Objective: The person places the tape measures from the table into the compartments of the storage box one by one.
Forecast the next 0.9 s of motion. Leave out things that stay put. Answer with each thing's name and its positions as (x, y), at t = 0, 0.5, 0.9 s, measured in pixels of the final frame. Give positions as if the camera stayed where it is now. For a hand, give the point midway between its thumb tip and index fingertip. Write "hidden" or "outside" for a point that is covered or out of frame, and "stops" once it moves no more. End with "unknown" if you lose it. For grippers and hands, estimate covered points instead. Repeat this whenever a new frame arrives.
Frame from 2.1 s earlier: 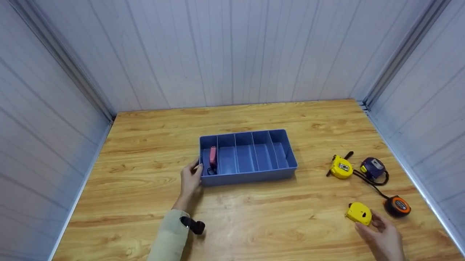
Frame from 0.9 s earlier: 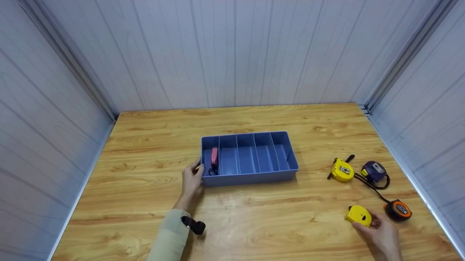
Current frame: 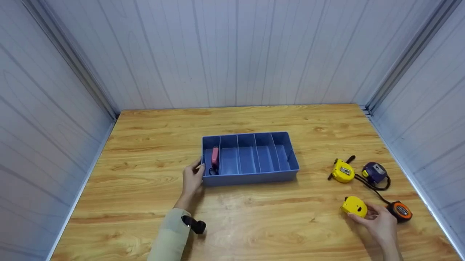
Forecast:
plain yellow tape measure: (355, 207) (348, 198) (340, 192)
right hand: (355, 207) (348, 199) (340, 193)

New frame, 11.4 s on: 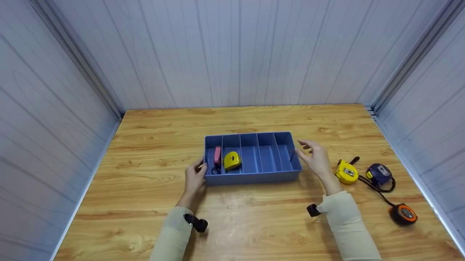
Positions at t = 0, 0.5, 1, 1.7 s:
right hand: (294, 145) (307, 146) (321, 150) (335, 157)

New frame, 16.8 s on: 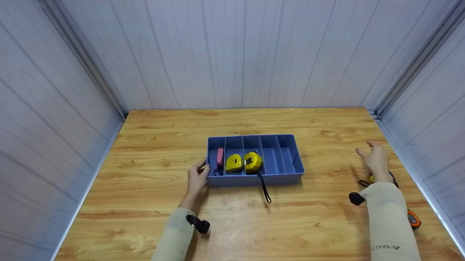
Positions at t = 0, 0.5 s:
right hand: (360, 143) (372, 150)

